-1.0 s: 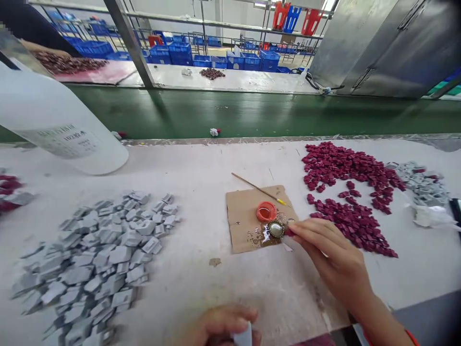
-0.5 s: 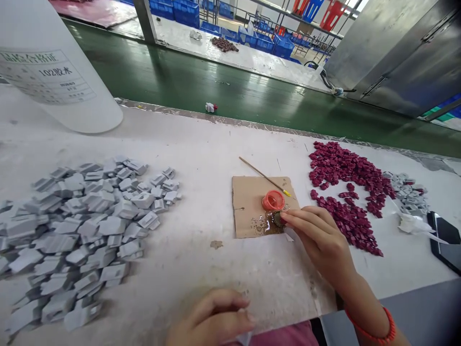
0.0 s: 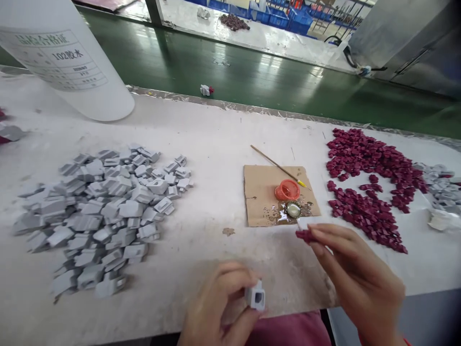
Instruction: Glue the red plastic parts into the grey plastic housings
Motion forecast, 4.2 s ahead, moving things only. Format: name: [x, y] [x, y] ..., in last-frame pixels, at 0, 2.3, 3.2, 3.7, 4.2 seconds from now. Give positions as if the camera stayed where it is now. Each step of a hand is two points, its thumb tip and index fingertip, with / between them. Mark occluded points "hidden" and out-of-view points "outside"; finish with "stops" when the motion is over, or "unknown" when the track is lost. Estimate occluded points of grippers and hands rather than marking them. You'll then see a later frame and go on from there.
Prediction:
grey plastic housing: hidden hidden [240, 308] [249, 294] [254, 287]
red plastic part: hidden [305, 247] [312, 212] [303, 210] [299, 210]
left hand: [245, 300]/[256, 282] [190, 202]/[195, 177] [225, 299]/[234, 277] unknown
right hand: [312, 247]/[309, 238] [320, 269]/[308, 247] [329, 223]/[322, 213] [316, 216]/[305, 210] [311, 214]/[302, 208]

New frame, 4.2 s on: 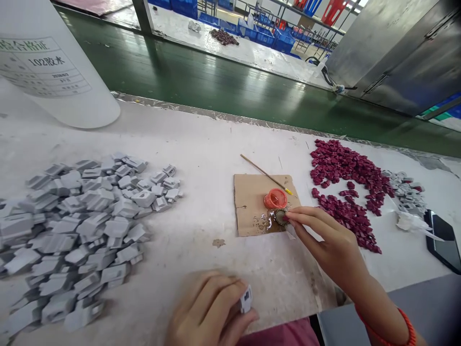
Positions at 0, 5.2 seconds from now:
grey plastic housing: [246, 299] [153, 94]
red plastic part: [287, 218] [162, 95]
left hand: [247, 304]/[248, 291] [241, 293]/[242, 276]

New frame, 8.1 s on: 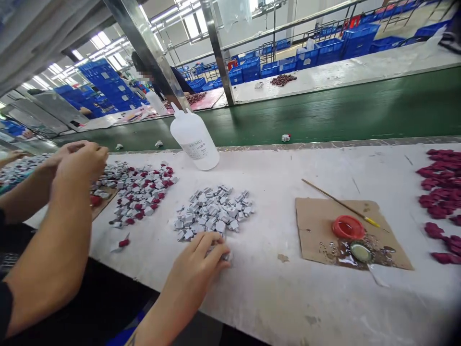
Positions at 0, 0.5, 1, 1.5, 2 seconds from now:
grey plastic housing: [225, 255] [306, 312] [317, 325] [312, 303] [305, 296]
red plastic part: hidden [394, 254] [368, 252] [370, 267] [315, 295]
left hand: [221, 258]/[229, 256] [300, 308]/[307, 297] [316, 335]/[319, 319] [310, 311]/[315, 301] [308, 309]/[306, 293]

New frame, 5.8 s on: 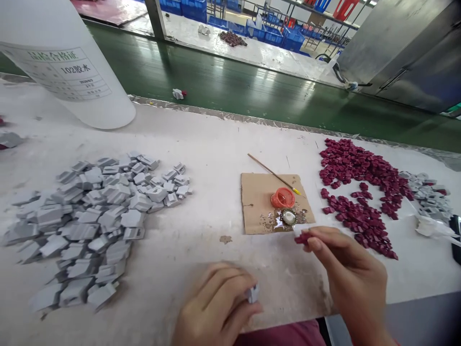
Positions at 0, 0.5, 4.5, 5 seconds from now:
grey plastic housing: [252, 293] [253, 285] [142, 90] [142, 90]
red plastic part: [303, 237] [264, 283] [149, 90] [149, 90]
red plastic part: hidden hidden [300, 225] [262, 282]
left hand: [257, 305]/[259, 289] [239, 289]/[249, 285] [258, 295]/[261, 281] [256, 292]/[255, 284]
right hand: [309, 240]/[308, 240] [271, 290]/[269, 285] [306, 236]/[302, 227] [273, 290]/[268, 281]

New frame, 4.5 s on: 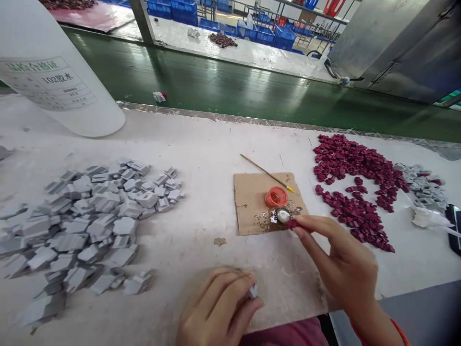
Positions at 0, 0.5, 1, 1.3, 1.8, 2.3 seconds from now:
grey plastic housing: [252, 289] [246, 286] [246, 287] [248, 287] [249, 288] [241, 286]
red plastic part: [292, 224] [256, 283] [252, 282] [254, 285] [252, 289] [251, 285]
left hand: [253, 296]/[255, 282] [252, 293]/[249, 286] [250, 293]/[248, 285] [244, 291]/[249, 285] [251, 292]/[253, 293] [253, 290]/[245, 270]
right hand: [299, 234]/[294, 225] [267, 291]/[261, 282] [265, 290]/[254, 289] [263, 294]/[253, 289] [265, 298]/[253, 302] [269, 297]/[258, 297]

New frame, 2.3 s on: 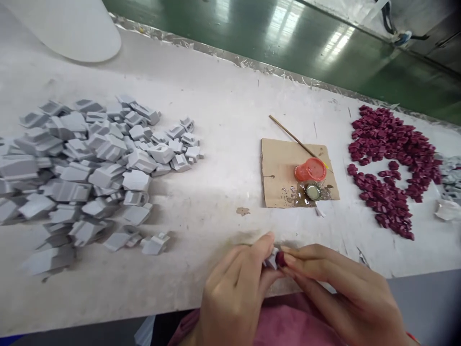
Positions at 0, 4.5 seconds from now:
grey plastic housing: [271, 259] outside
red plastic part: [281, 259] outside
left hand: [285, 264]/[275, 244] [263, 251]/[274, 245]
right hand: [301, 272]/[291, 272] [325, 234]/[323, 223]

